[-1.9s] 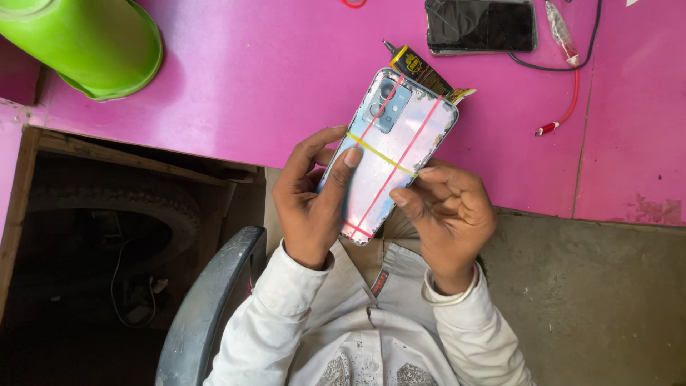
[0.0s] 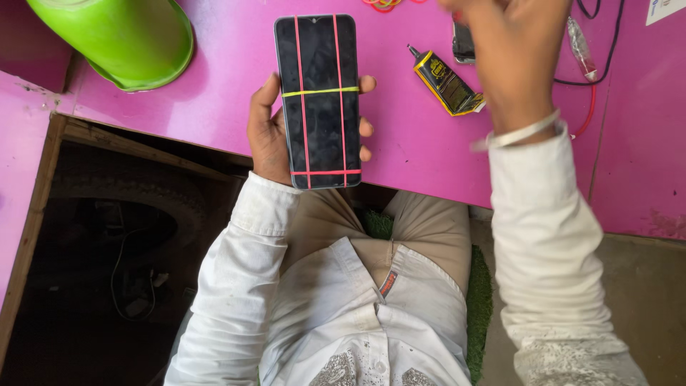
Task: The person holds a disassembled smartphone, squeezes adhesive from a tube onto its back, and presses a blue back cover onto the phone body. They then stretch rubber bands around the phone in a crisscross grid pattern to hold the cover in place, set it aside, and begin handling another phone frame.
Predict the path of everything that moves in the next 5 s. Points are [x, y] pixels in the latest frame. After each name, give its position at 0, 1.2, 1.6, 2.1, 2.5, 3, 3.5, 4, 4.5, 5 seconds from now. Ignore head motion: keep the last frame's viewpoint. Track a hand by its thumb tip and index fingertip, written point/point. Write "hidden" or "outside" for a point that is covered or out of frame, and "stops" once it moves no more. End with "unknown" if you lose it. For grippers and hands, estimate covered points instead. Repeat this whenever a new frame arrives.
blue smartphone with rubber bands: [318, 102] [314, 105] [346, 122] [392, 169] [366, 143] [452, 235] [390, 162] [408, 215] [413, 232] [392, 180]
red rubber band: [458, 16] [367, 118] [467, 115] [408, 144] [439, 99] [426, 181] [450, 127] [449, 193] [459, 208] [412, 139]
left hand: [269, 91]/[336, 82] [260, 94]/[289, 92] [295, 93]/[364, 98] [366, 123]/[421, 147] [293, 107]/[396, 113] [458, 234]/[468, 229] [322, 143]/[422, 137] [419, 169]/[449, 208] [417, 196]/[446, 251] [358, 122]/[433, 148]
right hand: [459, 11]/[456, 14] [355, 126]/[369, 98] [446, 119]/[468, 84] [446, 145]/[430, 121] outside/[658, 56] [441, 177]/[408, 135] [598, 80]/[601, 58] [455, 152]/[439, 146] [449, 160]/[422, 158] [457, 167]/[470, 120]

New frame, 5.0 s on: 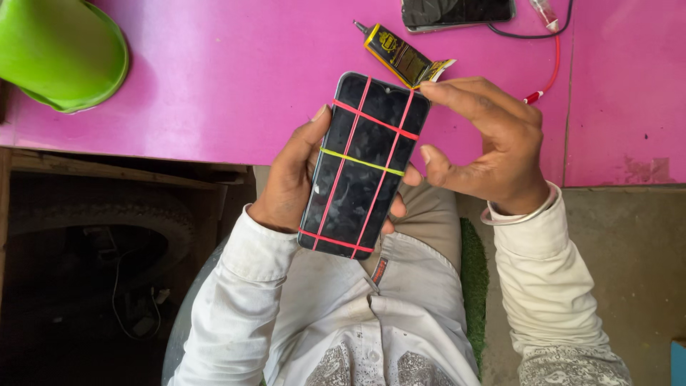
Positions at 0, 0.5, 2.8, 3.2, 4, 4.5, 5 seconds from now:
blue smartphone with rubber bands: [362, 165] [365, 172] [298, 98] [311, 137] [328, 150] [215, 104] [292, 158]
red rubber band: [375, 120] [385, 124] [312, 162] [320, 204] [324, 216] [258, 178] [277, 221]
red rubber band: hidden hidden outside [371, 63] [381, 83] [391, 83] [362, 114]
left hand: [318, 111]/[399, 126] [329, 117]/[409, 139] [245, 91]/[316, 69] [228, 82]/[344, 93] [265, 87]/[361, 110] [134, 74]/[253, 65] [249, 119]/[328, 130]
right hand: [426, 142]/[432, 91] [439, 134]/[441, 89] outside [374, 86]/[364, 46] [373, 98]/[369, 66] [386, 90]/[399, 75] [356, 163]/[340, 67]

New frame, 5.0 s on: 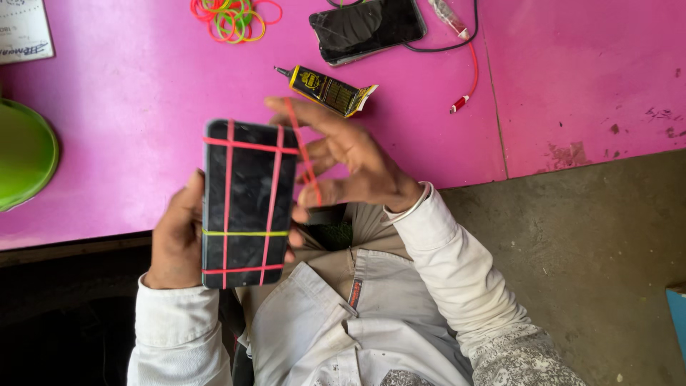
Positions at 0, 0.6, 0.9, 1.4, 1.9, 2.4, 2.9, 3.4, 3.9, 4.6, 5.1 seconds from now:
blue smartphone with rubber bands: [248, 204] [185, 199] [263, 207] [235, 209] [314, 228] [312, 219] [312, 231] [211, 191] [302, 198] [261, 163] [250, 158]
red rubber band: [243, 269] [259, 259] [290, 271] [284, 264] [311, 283] [313, 282] [312, 293] [289, 213] [303, 141] [244, 116] [225, 111]
red rubber band: [303, 150] [318, 141] [299, 189] [319, 179] [338, 200] [312, 197] [313, 205] [180, 180] [292, 246] [276, 203] [273, 198]
left hand: [194, 177]/[279, 168] [105, 228]/[184, 178] [201, 215]/[294, 189] [169, 219]/[284, 175] [270, 216]/[320, 215] [262, 196]/[338, 193] [263, 207]/[343, 205] [189, 221]/[213, 159] [183, 215]/[281, 196] [213, 172]/[277, 144] [206, 171]/[263, 139]
right hand: [307, 199]/[273, 110] [495, 60]/[494, 61] [418, 144]/[349, 76] [478, 99]/[465, 145] [368, 214]/[313, 140] [359, 200]/[336, 137] [349, 207]/[336, 147] [315, 190]/[300, 148] [317, 155]/[289, 106] [318, 156]/[313, 140] [318, 185]/[316, 153]

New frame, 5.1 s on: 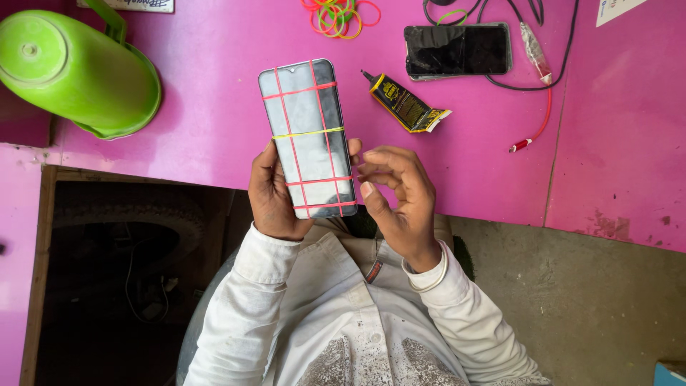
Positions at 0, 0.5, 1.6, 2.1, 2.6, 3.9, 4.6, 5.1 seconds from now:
blue smartphone with rubber bands: [309, 139] [335, 143] [313, 122] [321, 123] [313, 129] [303, 129] [369, 171] [336, 161]
red rubber band: [299, 91] [277, 145] [308, 177] [317, 177] [313, 186] [325, 197] [351, 228] [342, 224]
red rubber band: [319, 180] [373, 142] [314, 97] [323, 97] [311, 104] [300, 104] [379, 154] [334, 142]
green rubber band: hidden hidden hidden hidden outside [390, 152] [411, 92] [395, 124]
left hand: [268, 141]/[325, 124] [227, 149]/[309, 135] [270, 122]/[322, 109] [279, 123]/[328, 107] [270, 129]/[329, 113] [251, 142]/[331, 120] [333, 168]/[380, 172] [276, 155]/[359, 142]
right hand: [365, 182]/[371, 152] [382, 132]/[390, 99] unknown

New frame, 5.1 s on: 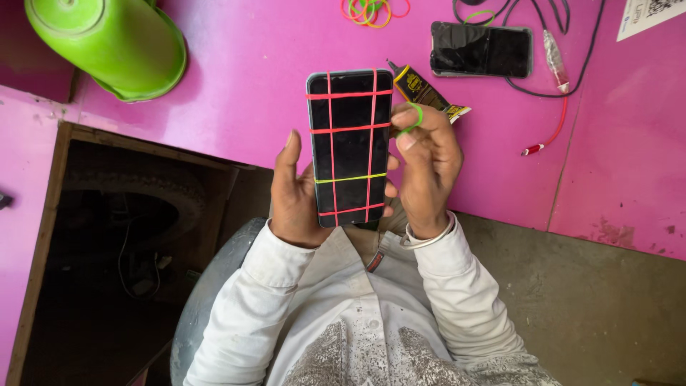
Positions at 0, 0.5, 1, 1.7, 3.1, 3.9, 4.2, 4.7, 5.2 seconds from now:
blue smartphone with rubber bands: [350, 148] [348, 158] [351, 160] [370, 154] [359, 158] [377, 223] [310, 159] [364, 200] [337, 153]
red rubber band: [350, 210] [353, 218] [356, 219] [371, 214] [361, 219] [342, 257] [337, 224] [334, 241] [367, 217]
red rubber band: [350, 129] [348, 133] [352, 150] [369, 147] [359, 157] [377, 234] [316, 169] [356, 209] [344, 165]
green rubber band: [413, 117] [405, 125] [407, 133] [417, 128] [413, 138] [384, 205] [425, 123] [414, 203] [399, 122]
left hand: [293, 135]/[375, 131] [296, 132]/[372, 143] [303, 145]/[359, 147] [325, 148]/[378, 154] [311, 153]/[359, 150] [364, 198]/[395, 222] [245, 152]/[336, 144] [358, 195]/[396, 205] [277, 149]/[319, 126]
right hand: [408, 135]/[405, 124] [391, 141]/[392, 133] [406, 147]/[396, 146] [419, 138]/[410, 139] [414, 151]/[404, 152] [436, 204]/[397, 167] [633, 93]/[615, 125] [441, 231]/[400, 118] [554, 90]/[543, 100]

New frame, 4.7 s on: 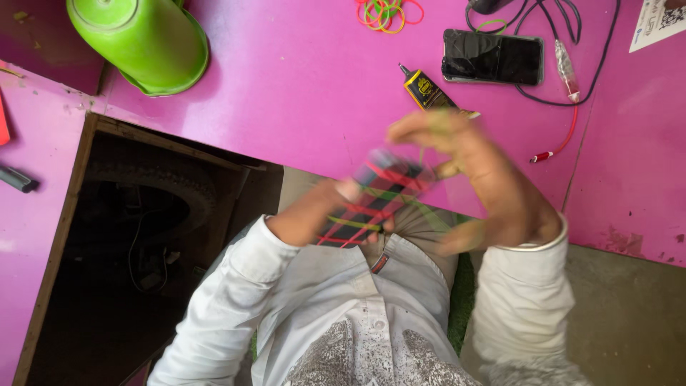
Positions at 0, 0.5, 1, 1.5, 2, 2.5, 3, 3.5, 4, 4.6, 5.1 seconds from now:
blue smartphone with rubber bands: [370, 202] [346, 156] [389, 213] [369, 175] [380, 189] [353, 95] [341, 108] [347, 113] [357, 141] [353, 145] [353, 147]
red rubber band: [339, 240] [373, 219] [347, 250] [351, 231] [352, 238] [348, 43] [340, 57] [347, 67] [363, 101] [357, 105] [358, 108]
red rubber band: [362, 210] [353, 167] [388, 221] [367, 180] [380, 192] [358, 113] [342, 127] [349, 133] [353, 160] [350, 164] [350, 166]
green rubber band: [418, 202] [409, 127] [398, 190] [377, 154] [395, 169] [362, 141] [342, 153] [350, 158] [350, 182] [348, 186] [347, 188]
left hand: [364, 195]/[402, 209] [289, 148]/[330, 129] [373, 184]/[403, 211] [331, 138]/[395, 163] [352, 143]/[406, 180] [302, 92]/[365, 80] [300, 95]/[353, 92] [303, 103]/[362, 97] [317, 103]/[385, 123] [314, 94]/[379, 128] [312, 97]/[376, 129]
right hand: [444, 229]/[408, 120] [564, 99]/[552, 108] [415, 215]/[389, 167] [421, 165]/[428, 156] [425, 146]/[427, 112] [368, 171]/[392, 125] [421, 138]/[406, 129] [411, 143]/[397, 139] [398, 124]/[404, 104] [394, 126]/[400, 110] [394, 126]/[398, 112]

